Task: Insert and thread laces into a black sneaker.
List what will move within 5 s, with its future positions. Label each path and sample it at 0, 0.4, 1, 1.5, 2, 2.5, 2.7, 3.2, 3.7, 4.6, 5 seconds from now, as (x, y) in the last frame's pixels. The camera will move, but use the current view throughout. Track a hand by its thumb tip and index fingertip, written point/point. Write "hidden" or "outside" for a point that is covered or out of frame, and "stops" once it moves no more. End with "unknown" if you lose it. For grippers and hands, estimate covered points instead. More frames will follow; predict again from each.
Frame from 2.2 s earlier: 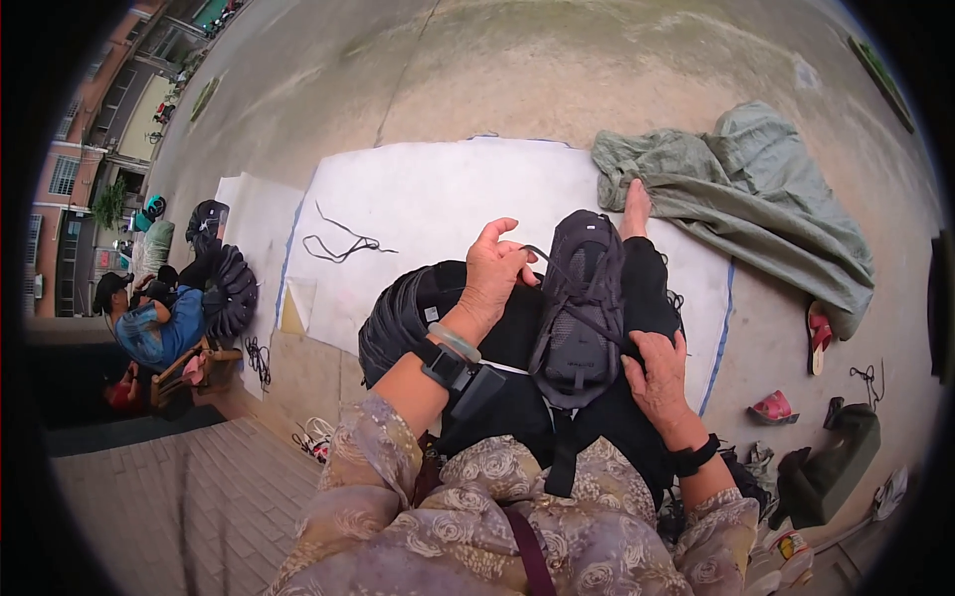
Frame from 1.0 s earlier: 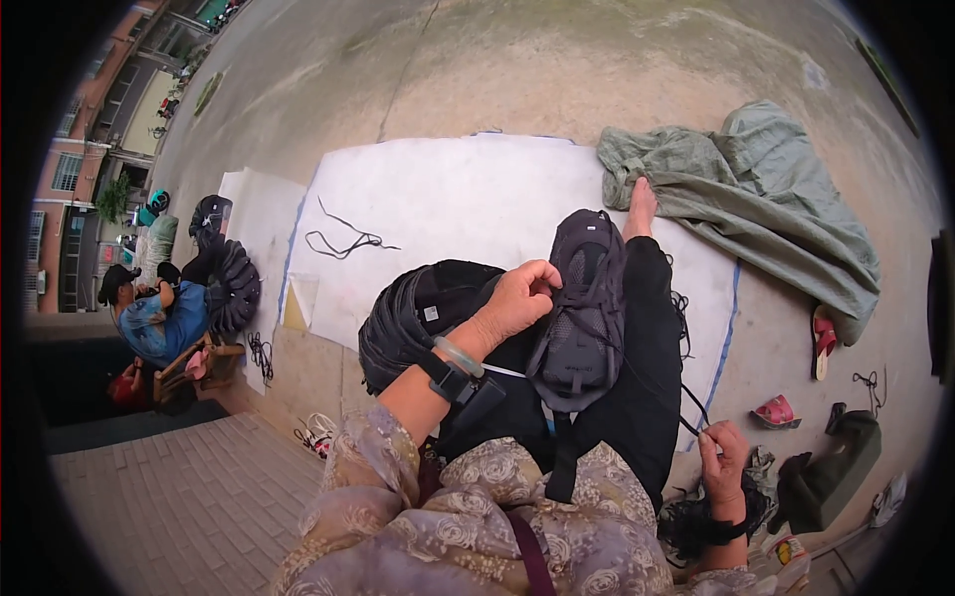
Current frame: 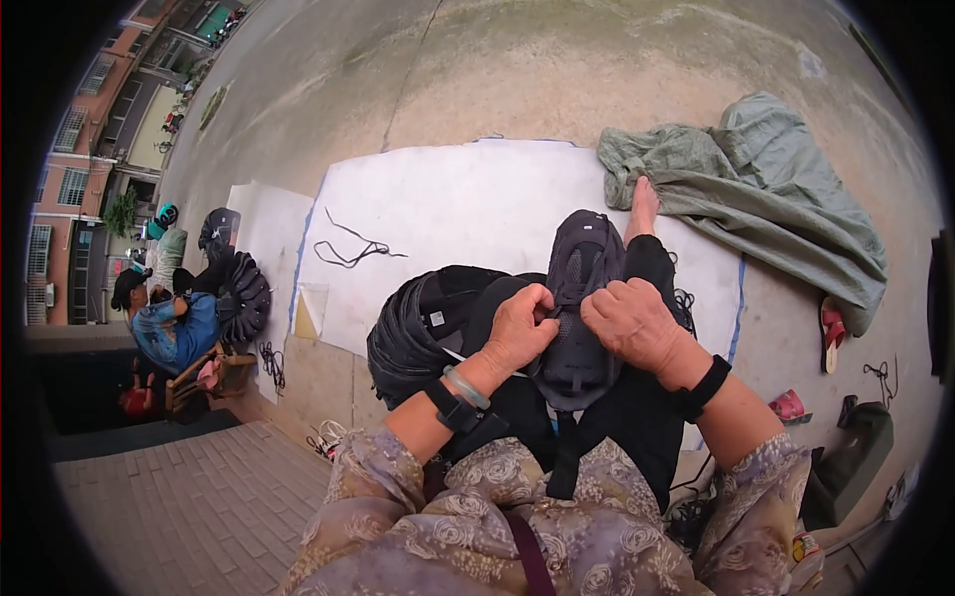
black sneaker upper: (579, 308) (590, 305) (599, 302) (586, 309) (584, 308) (596, 308) stops
black shoelace: (569, 308) (599, 314) (610, 316) (580, 313) (575, 309) (606, 294) (607, 294) (594, 299) stops
left hand: (553, 324)/(548, 309) (579, 320)/(577, 308) (599, 325)/(596, 316) (523, 322)/(520, 317) (462, 322)/(462, 315) (579, 327)/(586, 306) (575, 326)/(580, 306) (573, 324)/(574, 306) (575, 330)/(576, 322) (577, 330)/(576, 324) (501, 340)/(493, 345)
right hand: (599, 324)/(599, 316) (603, 348)/(621, 319) (620, 335)/(620, 307) (614, 341)/(626, 307) (608, 296)/(604, 291) (718, 264)/(714, 260) (730, 316)/(724, 299) (623, 302)/(616, 289) (605, 284)/(616, 306) (605, 318)/(613, 317) (681, 280)/(681, 277)

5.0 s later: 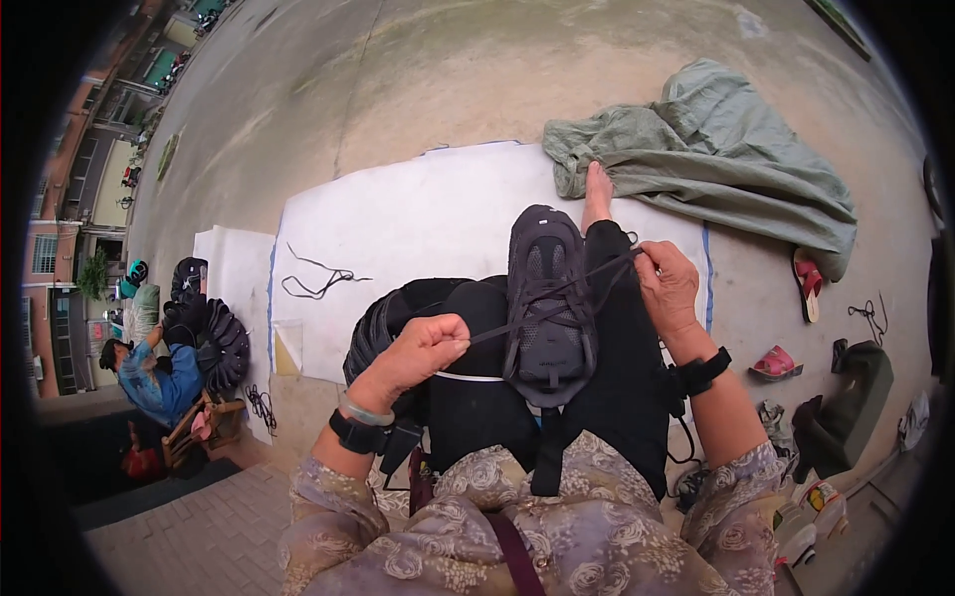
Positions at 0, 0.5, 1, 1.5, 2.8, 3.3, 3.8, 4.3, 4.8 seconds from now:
left hand: (465, 348)/(457, 355) (229, 399)/(227, 402) (416, 335)/(414, 301) (449, 331)/(450, 333) (188, 387)/(194, 388) (457, 382)/(466, 385) (512, 297)/(507, 311) (555, 343)/(538, 343) (525, 314)/(522, 327)
right hand: (636, 258)/(636, 255) (595, 296)/(595, 289) (580, 314)/(583, 304) (578, 327)/(585, 314) (899, 359)/(902, 347) (651, 371)/(646, 392) (598, 301)/(592, 302) (591, 303)/(592, 299) (583, 312)/(583, 305)

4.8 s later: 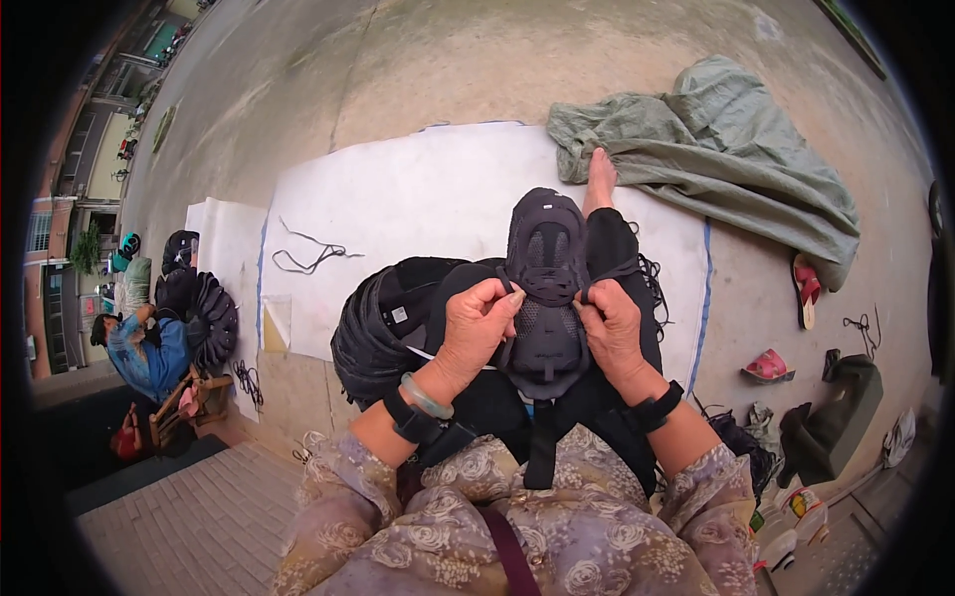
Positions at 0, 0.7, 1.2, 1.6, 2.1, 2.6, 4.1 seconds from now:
black shoelace: (548, 288) (548, 287) (549, 288) (525, 293) (545, 293) (560, 298) (545, 297)
left hand: (524, 301)/(520, 315) (513, 288)/(510, 301) (520, 293)/(506, 287) (518, 317)/(514, 292) (518, 312)/(517, 295) (539, 321)/(542, 302) (317, 413)/(311, 417)
right hand: (583, 302)/(584, 295) (587, 303)/(595, 303) (595, 307)/(605, 305) (537, 314)/(535, 298) (596, 340)/(595, 327) (688, 397)/(699, 371) (582, 333)/(587, 299)

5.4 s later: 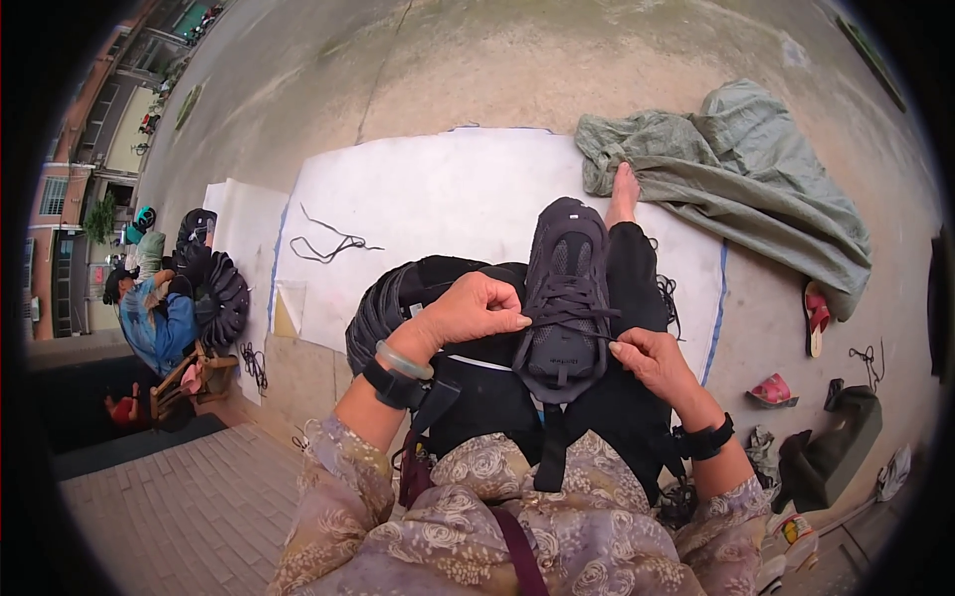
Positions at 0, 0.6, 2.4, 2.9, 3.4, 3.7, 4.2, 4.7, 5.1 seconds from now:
left hand: (523, 320)/(507, 322) (540, 315)/(536, 306) (328, 318)/(327, 346) (529, 275)/(533, 291) (566, 355)/(572, 361) (583, 338)/(589, 324) (579, 341)/(586, 320) (561, 327)/(570, 325) (516, 283)/(520, 294)
right hand: (614, 344)/(619, 354) (727, 359)/(729, 358) (802, 357)/(795, 372) (625, 298)/(615, 304) (647, 307)/(632, 314) (638, 304)/(628, 313) (616, 315)/(619, 317) (601, 316)/(610, 311) (608, 313)/(625, 312)

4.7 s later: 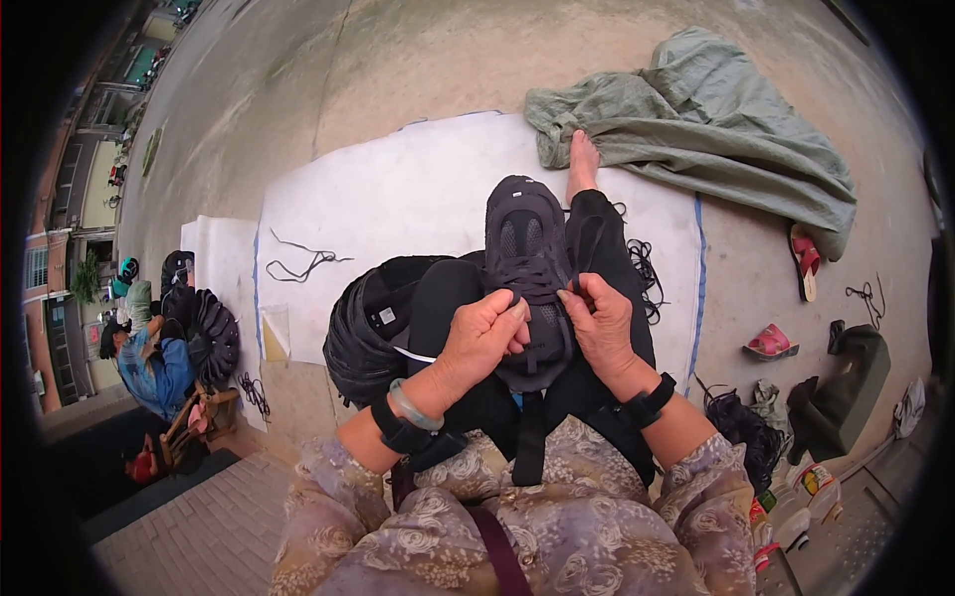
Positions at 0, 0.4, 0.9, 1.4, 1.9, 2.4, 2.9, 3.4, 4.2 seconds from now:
black shoelace: (530, 276) (526, 280) (531, 280) (530, 279) (508, 290) (501, 297) (520, 290) (521, 288) (532, 285)
left hand: (518, 313)/(529, 310) (466, 276)/(474, 286) (482, 286)/(475, 289) (496, 287)/(481, 285) (504, 321)/(493, 295) (489, 326)/(497, 295) (505, 323)/(503, 296) (560, 365)/(558, 361) (510, 338)/(506, 326)
right hand: (562, 295)/(572, 288) (571, 291)/(589, 287) (576, 291)/(590, 292) (577, 291)/(596, 290) (523, 316)/(520, 303) (509, 311)/(507, 300) (564, 336)/(569, 331) (593, 368)/(597, 361) (558, 338)/(558, 316)

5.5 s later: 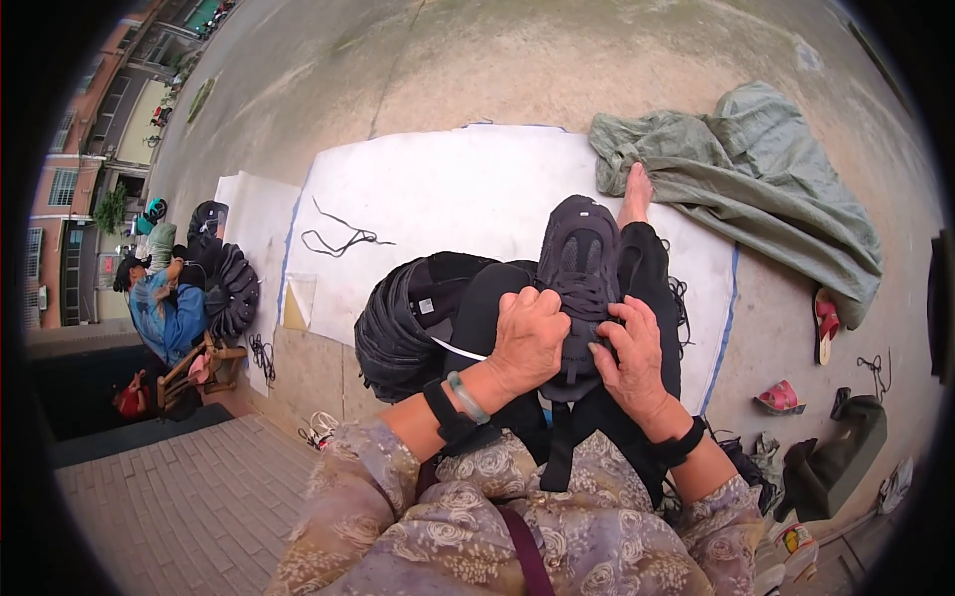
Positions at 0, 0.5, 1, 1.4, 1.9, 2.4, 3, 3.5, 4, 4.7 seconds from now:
black shoelace: (585, 301) (589, 300) (586, 302) (585, 299) (597, 302) (603, 309) (581, 304) (578, 301) (578, 301) (603, 321)
left hand: (562, 335)/(558, 336) (575, 334)/(570, 327) (569, 331)/(569, 322) (573, 332)/(572, 323) (572, 315)/(579, 289) (573, 311)/(582, 305) (543, 324)/(553, 305) (529, 274)/(537, 273) (536, 298)/(535, 295) (596, 329)/(595, 314)
right hand: (600, 350)/(604, 329) (603, 346)/(610, 327) (601, 342)/(606, 324) (594, 332)/(592, 318) (634, 346)/(633, 338) (650, 348)/(649, 324) (615, 340)/(618, 333) (774, 385)/(771, 393) (707, 389)/(714, 377) (613, 337)/(611, 311)

